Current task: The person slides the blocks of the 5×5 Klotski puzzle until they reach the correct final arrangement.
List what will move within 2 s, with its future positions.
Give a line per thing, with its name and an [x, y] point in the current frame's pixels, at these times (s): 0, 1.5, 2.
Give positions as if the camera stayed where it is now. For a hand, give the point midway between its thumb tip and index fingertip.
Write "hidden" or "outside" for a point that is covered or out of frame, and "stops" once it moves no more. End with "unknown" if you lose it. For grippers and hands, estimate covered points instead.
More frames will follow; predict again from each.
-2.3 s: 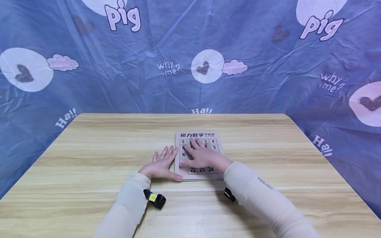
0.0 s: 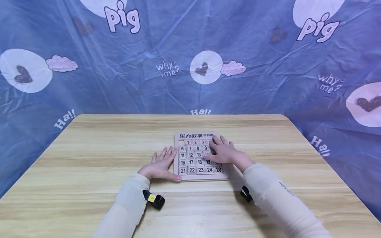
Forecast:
right hand: [210, 148] [222, 179] [220, 173]

